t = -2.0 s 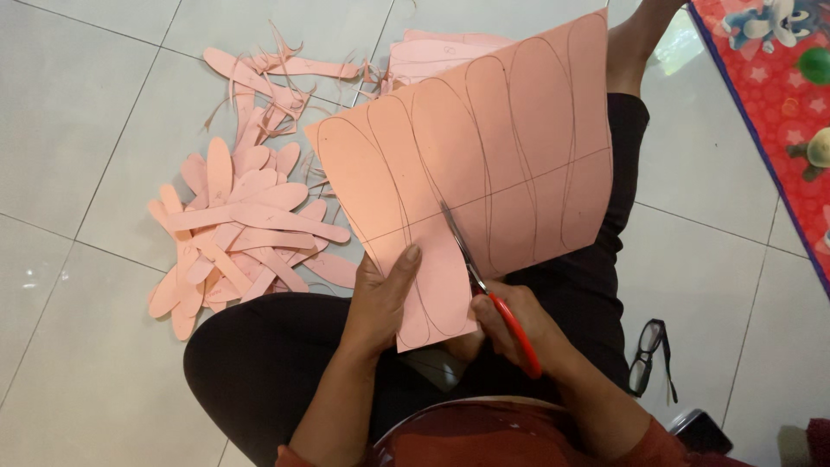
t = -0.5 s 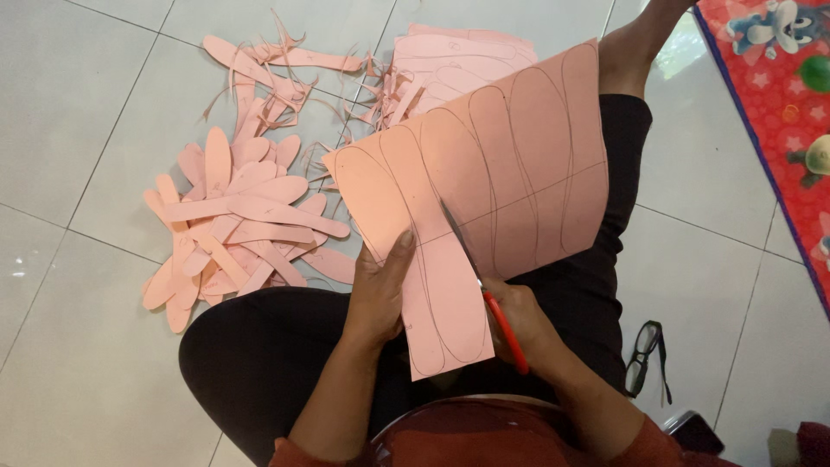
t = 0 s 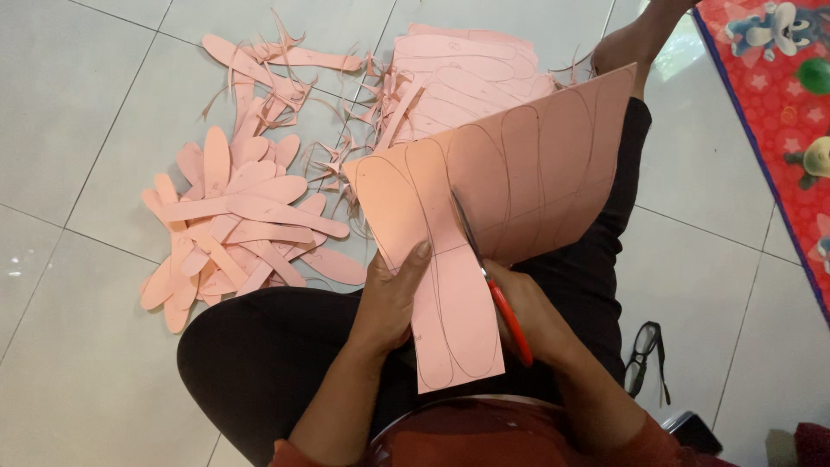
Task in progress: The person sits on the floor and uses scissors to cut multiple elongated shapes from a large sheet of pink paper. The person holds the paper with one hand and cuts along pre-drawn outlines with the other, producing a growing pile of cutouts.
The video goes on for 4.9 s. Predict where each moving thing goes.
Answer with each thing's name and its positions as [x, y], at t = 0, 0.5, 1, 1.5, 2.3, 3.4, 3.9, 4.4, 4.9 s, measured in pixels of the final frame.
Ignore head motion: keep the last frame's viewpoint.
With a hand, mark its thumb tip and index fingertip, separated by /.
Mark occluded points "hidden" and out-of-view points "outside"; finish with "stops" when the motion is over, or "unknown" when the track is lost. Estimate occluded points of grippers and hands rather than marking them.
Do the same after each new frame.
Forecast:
red-handled scissors: [486, 275] [484, 277] [478, 283] [479, 271] [482, 261] [479, 251] [475, 241] [472, 230] [481, 225]
large pink paper sheet with outlines: [534, 179] [527, 173] [517, 178] [526, 184] [522, 189] [499, 190] [492, 183] [497, 173] [455, 174]
pink paper strip with two outlines: [432, 257] [428, 256] [423, 265] [431, 274] [438, 260] [439, 261] [437, 262] [439, 269] [432, 260]
left hand: [425, 244]/[427, 225] [423, 245]/[426, 226] [400, 227]/[406, 213] [412, 235]/[416, 219] [420, 221]/[426, 209] [421, 224]/[424, 215] [418, 225]/[425, 216] [423, 230]/[431, 221] [416, 221]/[422, 217]
right hand: [468, 294]/[467, 282] [466, 301]/[467, 287] [476, 295]/[466, 291] [458, 285]/[449, 274] [460, 275]/[450, 266] [468, 259]/[458, 265] [465, 248]/[458, 258] [460, 244]/[454, 235] [470, 228]/[458, 271]

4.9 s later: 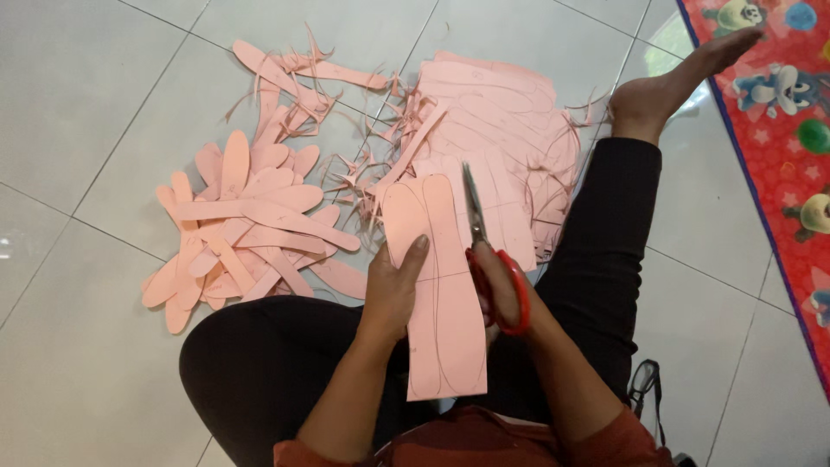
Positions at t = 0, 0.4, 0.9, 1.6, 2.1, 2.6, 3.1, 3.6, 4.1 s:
red-handled scissors: [488, 249] [548, 222] [488, 274] [498, 279] [500, 281] [522, 266] [481, 278] [489, 283] [489, 284]
pink paper strip with two outlines: [437, 279] [486, 244] [431, 307] [441, 320] [437, 323] [430, 296] [369, 268] [367, 277] [363, 273]
left hand: [425, 240]/[430, 235] [445, 258]/[453, 248] [431, 252]/[426, 229] [442, 264]/[440, 236] [443, 263]/[442, 238] [400, 248]/[429, 235] [436, 243]/[451, 227] [438, 256]/[461, 247] [435, 255]/[453, 246]
right hand: [477, 251]/[461, 292] [510, 240]/[507, 253] [480, 285]/[465, 291] [482, 288]/[483, 298] [489, 292]/[487, 295] [520, 270]/[508, 301] [471, 285]/[459, 293] [483, 295]/[462, 295] [491, 300]/[471, 303]

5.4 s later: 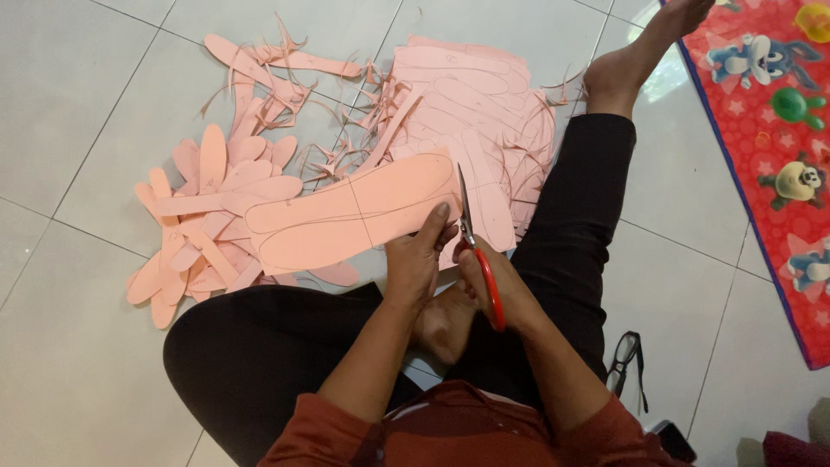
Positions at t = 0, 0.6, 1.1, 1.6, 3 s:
red-handled scissors: [471, 246] [478, 258] [477, 260] [483, 262] [486, 281]
pink paper strip with two outlines: [357, 214] [356, 180] [362, 144] [376, 142] [395, 147]
left hand: [442, 210]/[438, 201] [434, 209]/[435, 209] [438, 203]/[417, 187] [449, 206]/[430, 195] [442, 226]/[429, 201]
right hand: [463, 252]/[455, 262] [472, 268]/[477, 280] [467, 274]/[457, 272] [480, 270]/[462, 274] [476, 298]/[475, 299]

